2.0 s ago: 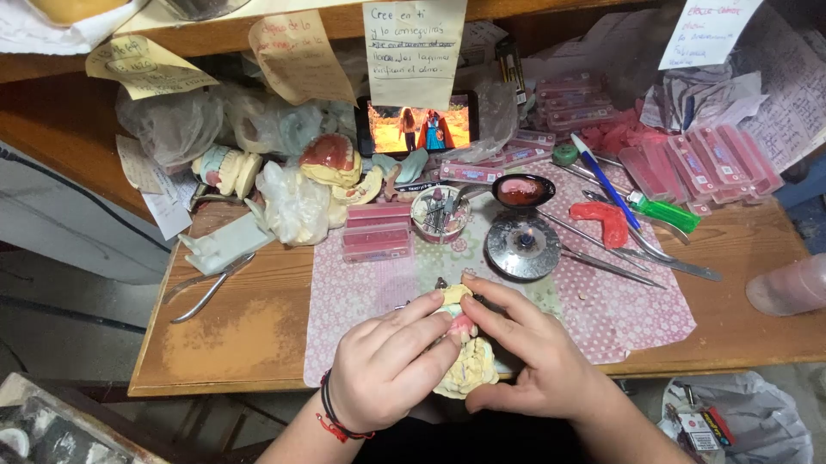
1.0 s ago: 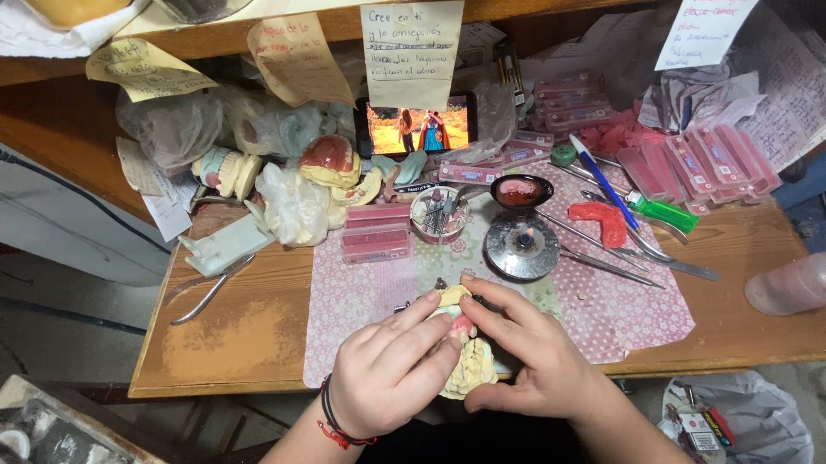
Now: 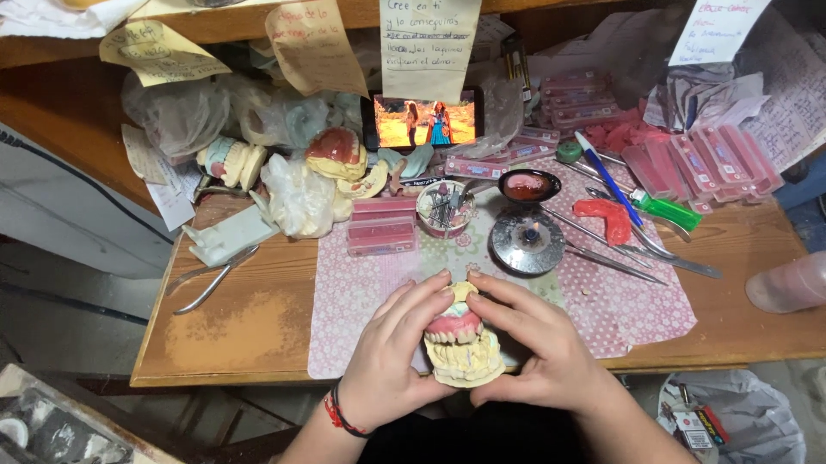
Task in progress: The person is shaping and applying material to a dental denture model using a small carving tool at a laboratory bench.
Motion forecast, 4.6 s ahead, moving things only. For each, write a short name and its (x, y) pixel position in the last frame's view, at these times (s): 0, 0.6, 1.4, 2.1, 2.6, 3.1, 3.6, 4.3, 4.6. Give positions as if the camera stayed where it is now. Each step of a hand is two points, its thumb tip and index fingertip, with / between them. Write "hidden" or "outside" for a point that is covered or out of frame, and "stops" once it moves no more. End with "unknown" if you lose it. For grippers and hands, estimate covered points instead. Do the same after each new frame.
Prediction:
left hand: (473, 377)/(451, 296) (475, 370)/(453, 300) (431, 318)/(448, 281) (422, 289)/(427, 256) (432, 304)/(439, 292) (439, 296)/(441, 296) (439, 307)/(439, 298) (421, 301)/(429, 295) (366, 287)/(365, 290)
right hand: (473, 403)/(472, 299) (474, 401)/(474, 303) (473, 395)/(470, 296) (472, 402)/(468, 272) (470, 403)/(467, 272) (470, 403)/(469, 272) (471, 402)/(469, 274) (473, 403)/(469, 275) (477, 407)/(485, 269)

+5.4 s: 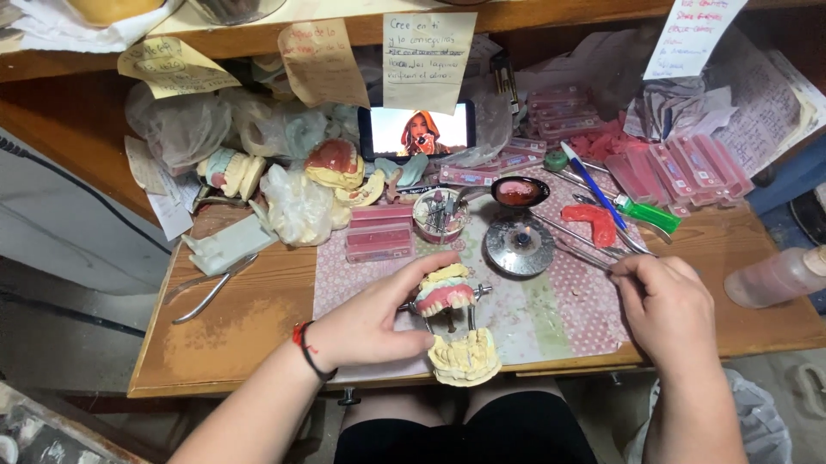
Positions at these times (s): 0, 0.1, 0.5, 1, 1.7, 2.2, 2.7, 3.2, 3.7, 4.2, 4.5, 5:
dental denture model on hinged articulator: (454, 322) (456, 321) (463, 320) (492, 326) (487, 327) (487, 326) (486, 324) (487, 325) (484, 324) stops
slim metal wax carving tool: (605, 268) (606, 265) (625, 291) (595, 253) (586, 250) (586, 252) (584, 251) (585, 255) (509, 327) (500, 319) stops
left hand: (429, 338)/(455, 254) (437, 338)/(461, 253) (458, 312)/(479, 266) (491, 320)/(492, 269) (477, 345)/(495, 269) (479, 340)/(486, 276) stops
right hand: (621, 277)/(619, 274) (628, 274)/(612, 277) (602, 292)/(616, 278) (591, 251)/(579, 246) (599, 251)/(580, 249) (598, 251)/(579, 249) (598, 251)/(579, 247) (599, 255)/(580, 251) (532, 371)/(507, 340) (522, 364)/(500, 329) stops

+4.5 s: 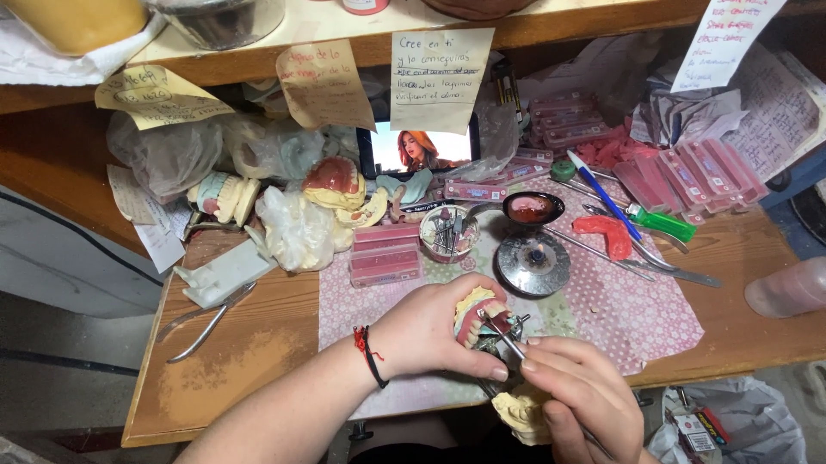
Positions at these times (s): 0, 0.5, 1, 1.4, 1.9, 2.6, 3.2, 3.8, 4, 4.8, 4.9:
slim metal wax carving tool: (537, 372) (538, 373) (627, 319) (614, 239) (634, 254) (573, 360) (577, 363) (581, 358) (583, 362) (637, 241) (637, 241)
left hand: (502, 376)/(501, 302) (504, 376)/(499, 302) (506, 372)/(500, 301) (508, 364)/(494, 305) (507, 365)/(491, 301) (506, 368)/(492, 304) (506, 366)/(491, 303) (508, 368)/(491, 305) (507, 367)/(491, 302) (477, 342)/(491, 291) (470, 336)/(490, 288)
right hand: (557, 410)/(528, 367) (564, 414)/(532, 366) (656, 342)/(621, 305) (626, 228)/(606, 226) (647, 244)/(620, 239) (587, 375)/(560, 351) (582, 379)/(559, 348) (591, 364)/(559, 347) (595, 372)/(564, 349) (646, 236)/(631, 228) (645, 238)/(631, 229)

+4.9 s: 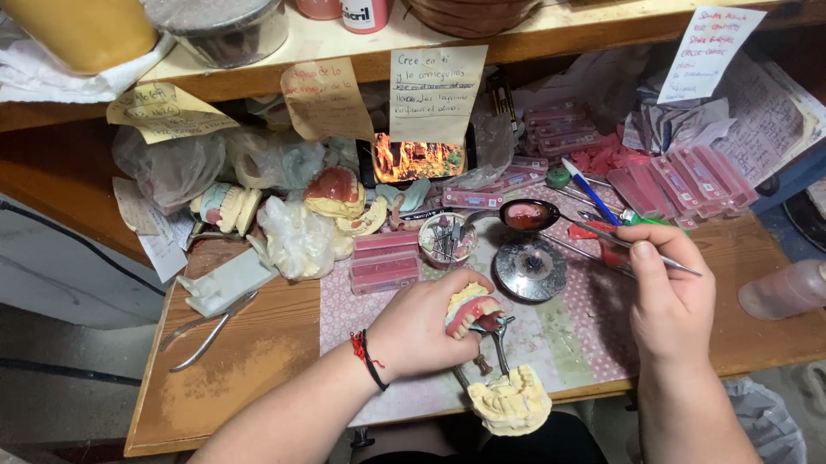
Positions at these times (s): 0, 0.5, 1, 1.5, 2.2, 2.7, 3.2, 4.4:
slim metal wax carving tool: (630, 245) (659, 253) (608, 276) (604, 284) stops
left hand: (468, 340)/(487, 293) (463, 342)/(491, 295) (459, 345)/(493, 300) (454, 347)/(495, 304) (456, 351)/(496, 306) (455, 348)/(495, 307) (460, 348)/(497, 303) (467, 350)/(498, 303)
right hand: (638, 241)/(623, 234) (668, 284)/(648, 237) (625, 289)/(619, 279) (616, 292)/(611, 290) (614, 308)/(605, 305) (601, 312)/(591, 305) (595, 312)/(585, 304) (599, 310)/(594, 298)

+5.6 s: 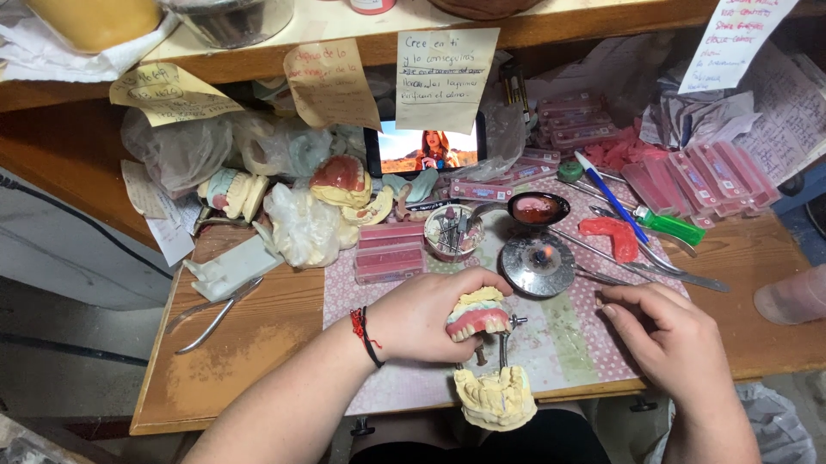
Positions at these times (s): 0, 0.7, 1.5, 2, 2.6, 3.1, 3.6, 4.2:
left hand: (470, 345)/(505, 296) (470, 345)/(505, 298) (470, 345)/(505, 298) (471, 346)/(506, 299) (472, 346)/(506, 297) (482, 360)/(506, 287) (377, 291)/(387, 281) (391, 328)/(389, 324)

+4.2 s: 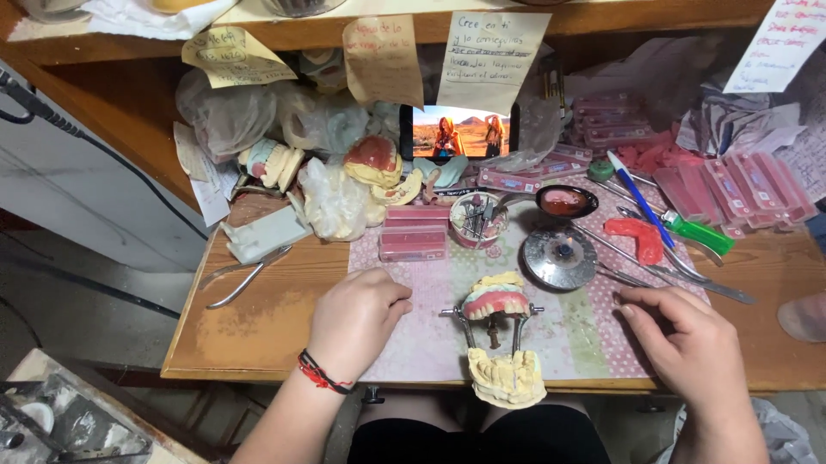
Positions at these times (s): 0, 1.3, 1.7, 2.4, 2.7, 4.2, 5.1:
left hand: (407, 303)/(406, 299) (475, 325)/(499, 230) (500, 347)/(527, 255) (499, 332)/(530, 281) (508, 334)/(530, 287) (503, 329)/(527, 263) (489, 350)/(487, 343)
right hand: (626, 310)/(622, 299) (562, 319)/(574, 310) (563, 314)/(567, 304) (522, 361)/(520, 346) (507, 356)/(506, 341) (521, 333)/(527, 286) (519, 340)/(518, 304)

